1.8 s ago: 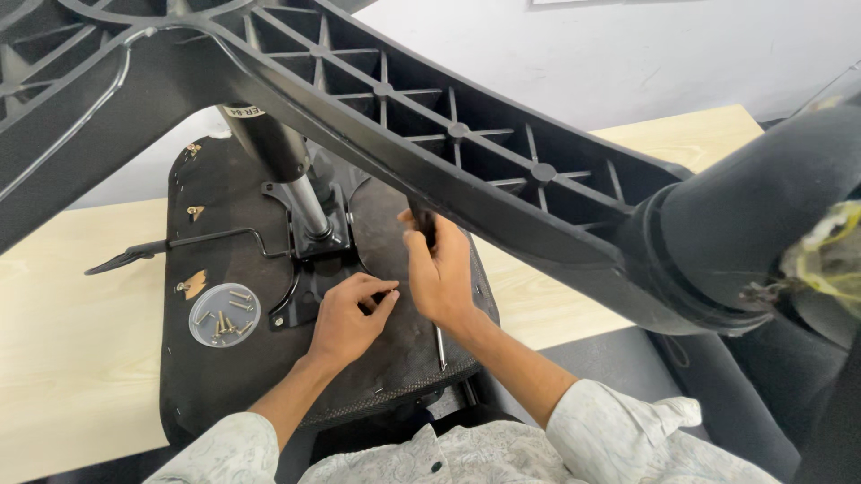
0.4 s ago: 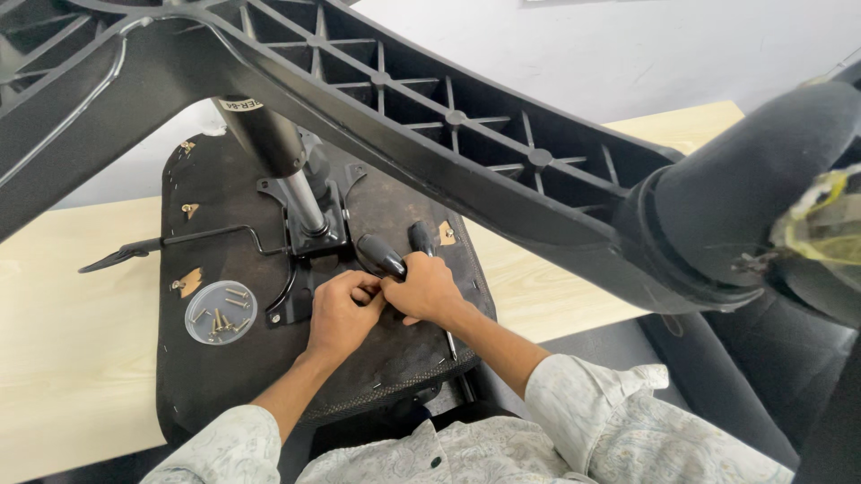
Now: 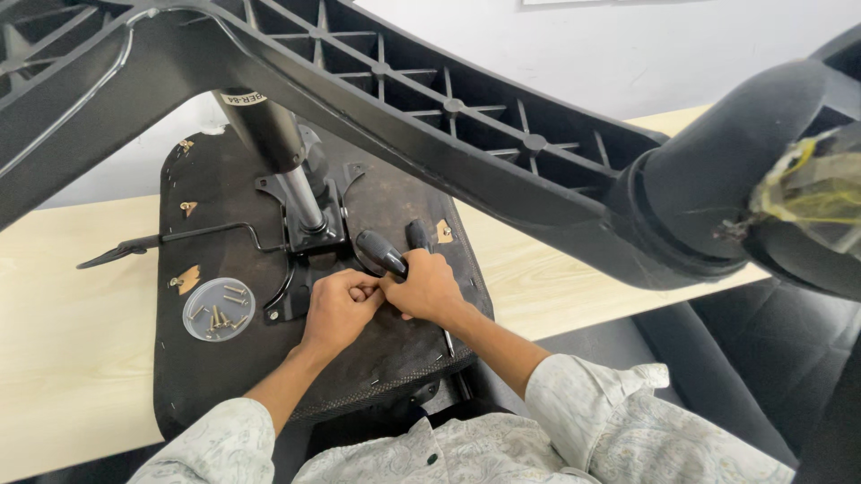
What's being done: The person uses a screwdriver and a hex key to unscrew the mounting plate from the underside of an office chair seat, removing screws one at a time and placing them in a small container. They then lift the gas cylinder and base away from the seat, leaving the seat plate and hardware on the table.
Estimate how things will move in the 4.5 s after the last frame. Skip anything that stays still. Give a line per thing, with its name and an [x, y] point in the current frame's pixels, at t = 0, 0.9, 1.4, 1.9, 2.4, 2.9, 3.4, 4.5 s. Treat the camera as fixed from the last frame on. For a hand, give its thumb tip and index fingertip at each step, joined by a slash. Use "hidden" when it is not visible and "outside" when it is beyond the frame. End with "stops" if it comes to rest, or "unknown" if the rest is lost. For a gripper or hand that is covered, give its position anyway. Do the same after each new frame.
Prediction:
black-handled screwdriver: [391, 263] [414, 215] [408, 220] [398, 225] [365, 237] [427, 210] [400, 270] [313, 313]
left hand: [384, 290]/[379, 279] [392, 292]/[384, 276] [391, 290]/[385, 276] [391, 291]/[383, 280] [389, 290]/[380, 280] [392, 294]/[386, 280] [382, 292]/[378, 280] [277, 331]/[261, 322]
right hand: [386, 278]/[394, 281] [408, 201]/[416, 180] [395, 221]/[393, 205] [378, 230]/[380, 218] [348, 262]/[367, 215] [405, 207]/[404, 207] [386, 286]/[401, 291] [319, 334]/[313, 310]

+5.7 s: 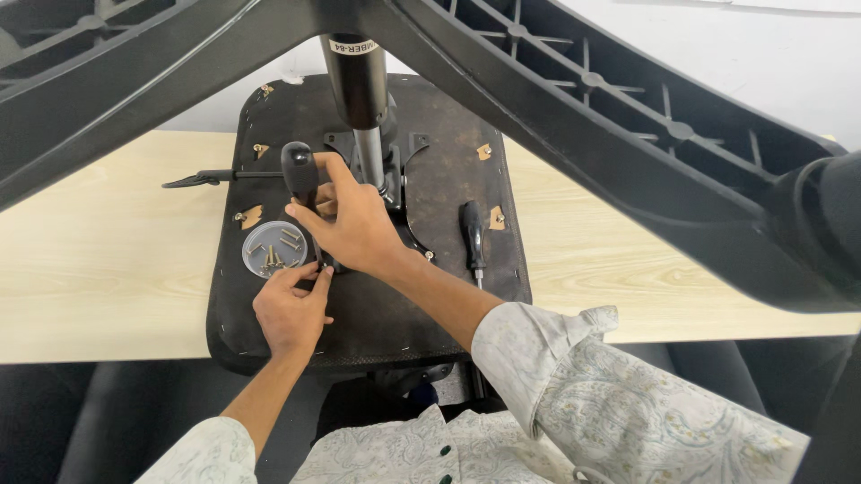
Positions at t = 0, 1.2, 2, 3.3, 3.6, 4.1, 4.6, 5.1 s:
black-handled screwdriver: [307, 202] [289, 196] [356, 262] [394, 293] stops
black ribbed-handle screwdriver: [475, 257] [475, 257] [475, 257] [475, 257] [478, 257] [474, 242] [417, 206] [352, 186]
right hand: [289, 211]/[306, 168] [276, 210]/[280, 172] [352, 280]/[365, 259] [373, 271]/[404, 252] [461, 239]/[486, 217] [464, 230]/[490, 200] [400, 192]/[413, 181] [325, 190]/[351, 163]

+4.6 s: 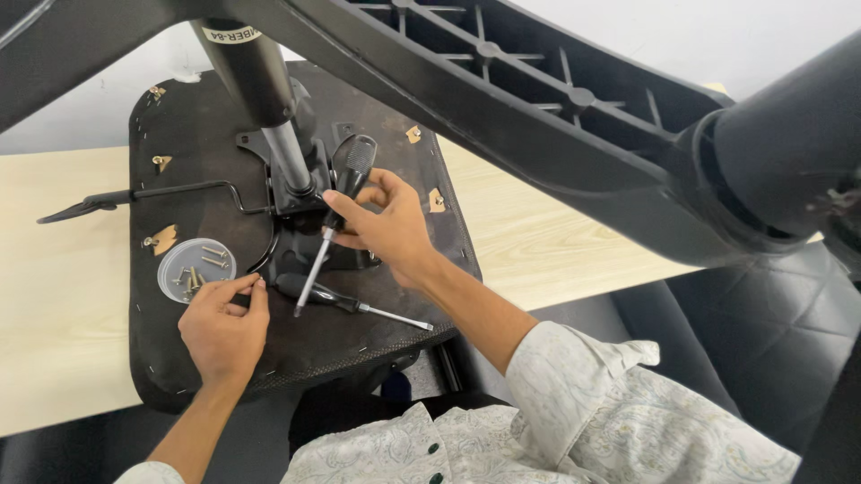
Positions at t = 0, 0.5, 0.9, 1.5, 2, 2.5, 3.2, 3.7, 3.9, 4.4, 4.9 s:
black ribbed-handle screwdriver: [338, 212] [259, 203] [236, 211] [204, 228] [199, 221] [189, 229] [270, 212] [299, 249] stops
right hand: [329, 196]/[345, 183] [243, 202]/[271, 170] [224, 225]/[243, 171] [193, 248]/[194, 184] [195, 239]/[200, 181] [188, 257]/[197, 212] [263, 225]/[262, 202] [297, 269]/[308, 235] [295, 266]/[311, 231] [290, 277]/[311, 238] [288, 278]/[309, 238]

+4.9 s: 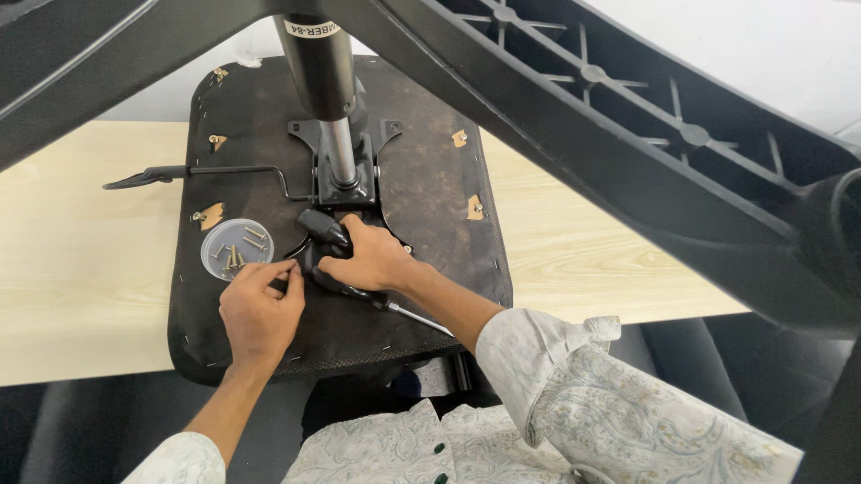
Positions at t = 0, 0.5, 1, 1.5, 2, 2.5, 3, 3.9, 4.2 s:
black ribbed-handle screwdriver: [339, 238] [338, 238] [337, 240] [338, 245] [335, 230] [281, 195] [259, 211] [256, 206] [262, 200]
right hand: [325, 265]/[346, 228] [324, 267]/[345, 230] [322, 267]/[344, 230] [323, 268]/[344, 233] [335, 242]/[336, 220] [268, 211]/[283, 168] [245, 227]/[262, 184] [250, 228]/[257, 184] [254, 225]/[259, 183]

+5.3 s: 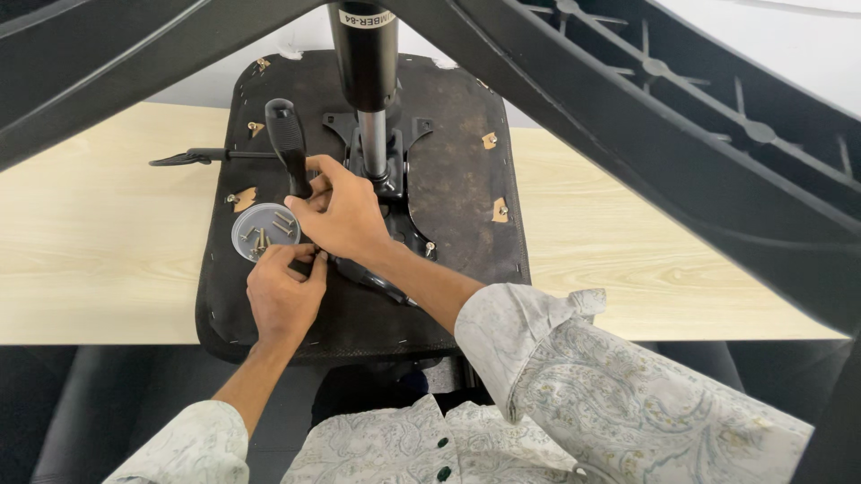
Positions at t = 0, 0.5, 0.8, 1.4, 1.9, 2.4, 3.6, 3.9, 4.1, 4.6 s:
black ribbed-handle screwdriver: [297, 177] [339, 169] [339, 231] stops
right hand: [293, 202]/[301, 172] [328, 180]/[339, 181] [333, 248]/[339, 234] [335, 252]/[333, 236] [339, 255]/[337, 237] [335, 255]/[338, 238] [341, 256]/[339, 235] stops

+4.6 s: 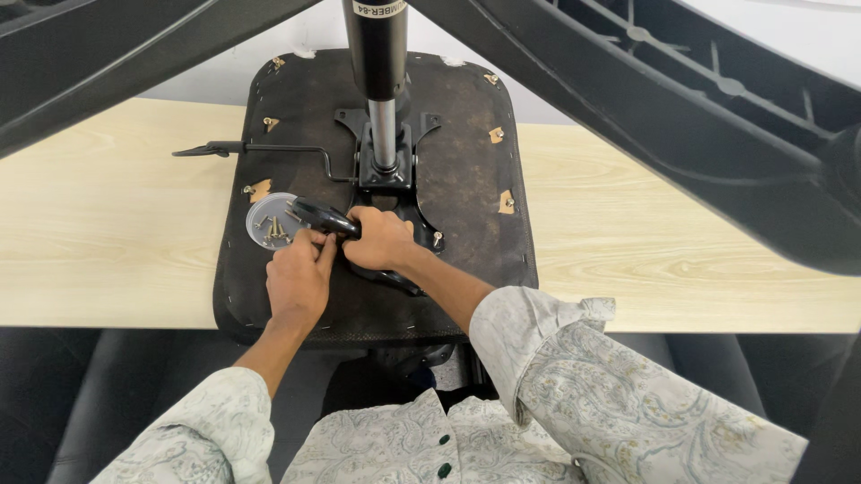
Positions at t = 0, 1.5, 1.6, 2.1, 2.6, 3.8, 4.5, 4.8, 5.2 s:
black ribbed-handle screwdriver: [348, 229] [335, 182] [329, 183] [313, 175] [286, 182] [318, 198] [367, 231] stops
right hand: [350, 247]/[347, 230] [321, 187]/[336, 168] [315, 191]/[329, 171] [302, 188]/[313, 149] [290, 200]/[285, 155] [292, 207]/[302, 197] [365, 248]/[349, 223] [358, 252]/[347, 223] [358, 254]/[348, 222]

